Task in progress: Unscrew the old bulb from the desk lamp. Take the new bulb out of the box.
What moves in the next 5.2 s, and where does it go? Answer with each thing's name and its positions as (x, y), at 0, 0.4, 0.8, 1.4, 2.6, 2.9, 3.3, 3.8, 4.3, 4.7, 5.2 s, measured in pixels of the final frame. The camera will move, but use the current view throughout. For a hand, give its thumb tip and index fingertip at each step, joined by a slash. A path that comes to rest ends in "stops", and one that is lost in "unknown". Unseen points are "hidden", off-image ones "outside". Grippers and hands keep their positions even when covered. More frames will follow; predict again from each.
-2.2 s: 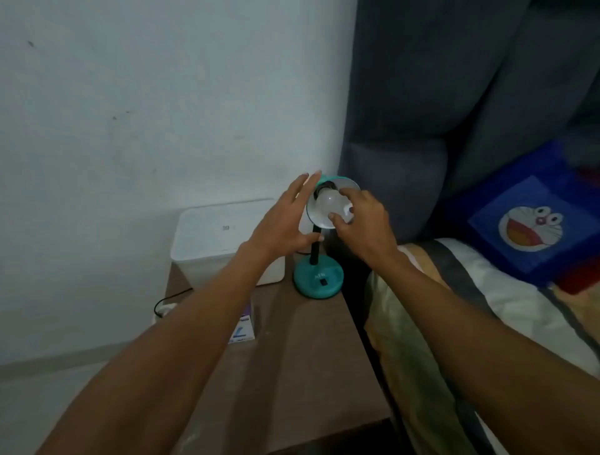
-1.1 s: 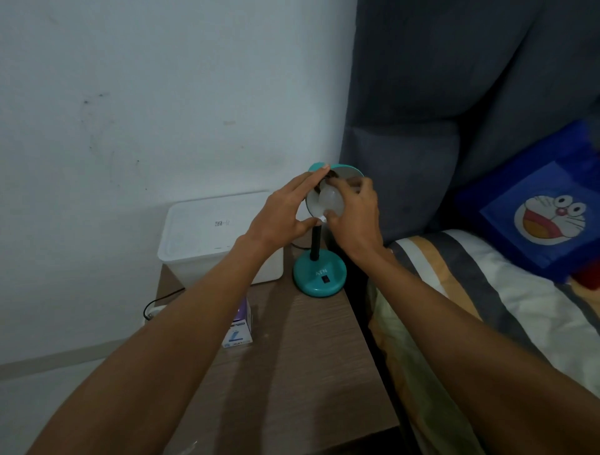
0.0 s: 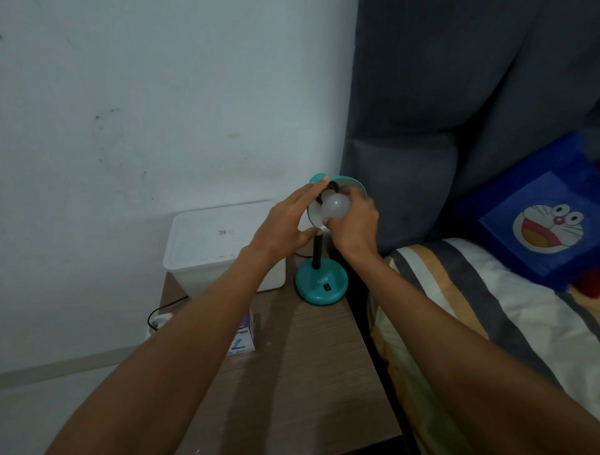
white light bulb: (335, 204) (337, 203) (334, 203) (336, 202) (332, 199) (334, 201) (341, 202) (307, 259) (284, 315) (287, 316) hidden
purple and white bulb carton: (243, 335) (243, 335) (243, 335) (243, 335) (243, 335) (243, 335) (243, 335) (243, 335) (234, 328) stops
left hand: (322, 233)/(322, 179) (322, 233)/(323, 180) (320, 232)/(320, 179) (320, 230)/(321, 178) (320, 230)/(321, 177) (318, 229)/(320, 176) (319, 231)/(322, 177) (271, 273)/(249, 226) (247, 336)/(217, 292) (248, 340)/(223, 299) (247, 339)/(223, 299)
right hand: (326, 218)/(342, 189) (327, 216)/(342, 189) (322, 209)/(338, 191) (328, 214)/(341, 187) (331, 212)/(331, 183) (330, 216)/(342, 185) (333, 216)/(345, 182) (304, 273)/(317, 236) (294, 316)/(302, 290) (293, 319)/(301, 298) (236, 322)/(228, 308)

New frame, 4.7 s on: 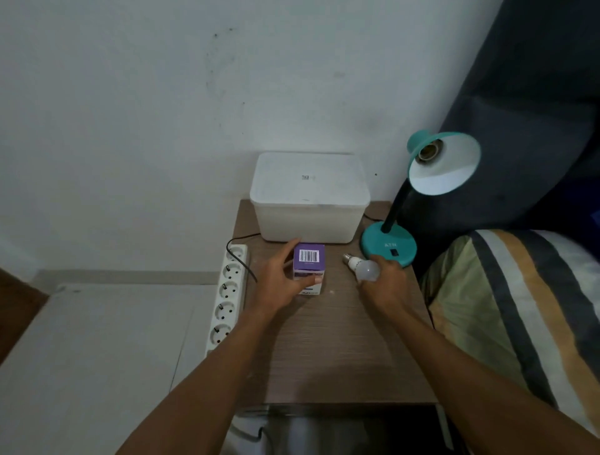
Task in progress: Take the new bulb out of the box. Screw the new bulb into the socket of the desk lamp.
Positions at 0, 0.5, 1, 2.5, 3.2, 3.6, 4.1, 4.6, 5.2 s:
white light bulb: hidden hidden hidden (313, 244) (340, 267) (345, 291) (338, 293) (380, 254) (461, 186)
purple and white bulb carton: (308, 267) (307, 269) (307, 268) (308, 268) (309, 267) (309, 267) (309, 267) (320, 277) (320, 277)
left hand: (321, 282)/(299, 240) (319, 281)/(299, 241) (319, 280)/(299, 239) (318, 283)/(296, 237) (322, 283)/(300, 238) (319, 284)/(297, 240) (318, 281)/(301, 238) (338, 252)/(311, 207) (434, 203)/(443, 123)
right hand: (363, 274)/(373, 256) (313, 263)/(305, 250) (308, 265)/(305, 255) (311, 245)/(310, 233) (325, 222)/(319, 229) (321, 261)/(321, 254) (319, 262)/(332, 255) (385, 220)/(377, 216) (457, 178)/(458, 160)

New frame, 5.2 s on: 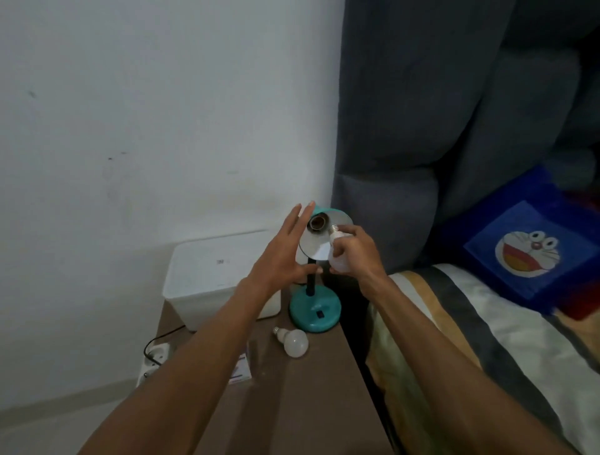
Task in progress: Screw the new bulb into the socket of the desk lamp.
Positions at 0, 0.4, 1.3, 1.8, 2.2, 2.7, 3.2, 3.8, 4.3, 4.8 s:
white light bulb: (340, 251) (331, 240) (329, 237) (327, 235) (326, 234) stops
left hand: (326, 269)/(312, 204) (318, 263)/(313, 209) stops
right hand: (333, 247)/(336, 229) (322, 249)/(336, 224) (322, 236)/(338, 222) (330, 230)/(339, 227) (330, 230)/(342, 223) (324, 232)/(341, 229) (326, 231)/(340, 232) (322, 229)/(339, 226) (323, 228)/(339, 220) (316, 234)/(332, 217)

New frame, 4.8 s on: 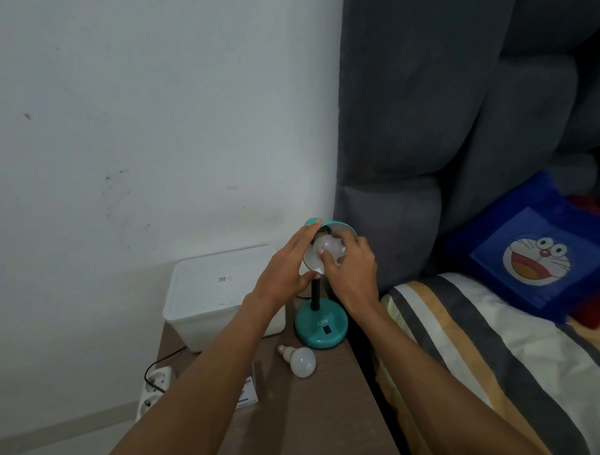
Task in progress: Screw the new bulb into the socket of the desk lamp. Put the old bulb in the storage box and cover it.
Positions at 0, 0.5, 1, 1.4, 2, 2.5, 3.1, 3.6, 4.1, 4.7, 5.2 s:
white storage box lid: (222, 280) (222, 280) (222, 280) (222, 280) (222, 280) (222, 280) (222, 280) (222, 280) (216, 271) (222, 390) outside
left hand: (321, 274)/(316, 223) (323, 272)/(318, 223) (320, 272)/(316, 222) (319, 273)/(317, 223) (319, 274)/(317, 223) (316, 272)/(313, 225) (254, 276)/(228, 237) (214, 313)/(186, 282) (206, 308)/(174, 276) outside/(140, 403) outside
right hand: (321, 249)/(336, 231) (319, 252)/(336, 233) (321, 249)/(338, 239) (318, 250)/(339, 241) (324, 245)/(341, 246) (341, 241)/(341, 253) (253, 248)/(259, 231) (232, 309)/(264, 270) (228, 304)/(261, 261) outside/(291, 366) outside

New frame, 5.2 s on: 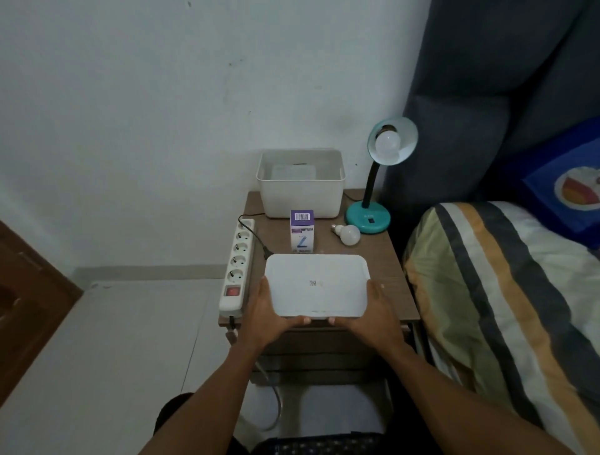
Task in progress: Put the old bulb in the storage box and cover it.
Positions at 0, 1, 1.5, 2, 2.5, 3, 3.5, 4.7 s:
white light bulb: (348, 235) (345, 230) (345, 222) (303, 165) (295, 177) (299, 176) (299, 176) hidden
white storage box lid: (317, 284) (316, 289) (316, 289) (316, 289) (316, 289) (316, 289) (316, 288) (300, 161)
left hand: (310, 320)/(272, 278) (288, 174)/(251, 158) (292, 180)/(269, 162) (292, 179)/(269, 161) (292, 178)/(271, 163) (290, 203)/(252, 184) (299, 289)/(270, 269) (286, 169)/(262, 161)
right hand: (330, 318)/(362, 284) (340, 229)/(356, 215) (341, 223)/(348, 212) (301, 169)/(309, 156) (298, 170)/(309, 162) (334, 194)/(338, 188) (358, 287)/(362, 275) (327, 161)/(341, 150)

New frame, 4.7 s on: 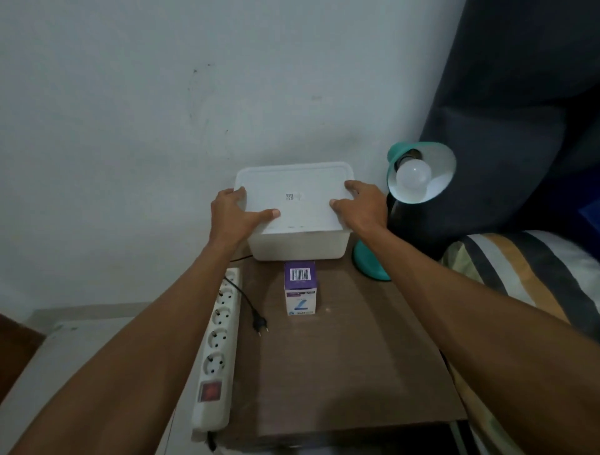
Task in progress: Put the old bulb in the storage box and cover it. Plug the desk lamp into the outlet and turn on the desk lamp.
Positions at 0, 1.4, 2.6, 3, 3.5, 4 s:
black lamp plug with cord: (260, 323) (256, 325) (224, 290) (224, 293) stops
left hand: (277, 211)/(245, 197) (242, 320)/(217, 278) (243, 338)/(214, 293) (242, 338)/(215, 292) (242, 338)/(216, 294) (262, 349)/(253, 312)
right hand: (332, 199)/(349, 181) (244, 282)/(243, 286) (220, 288)/(214, 283) (223, 291)/(218, 291) (225, 295)/(221, 299) (287, 348)/(287, 338)

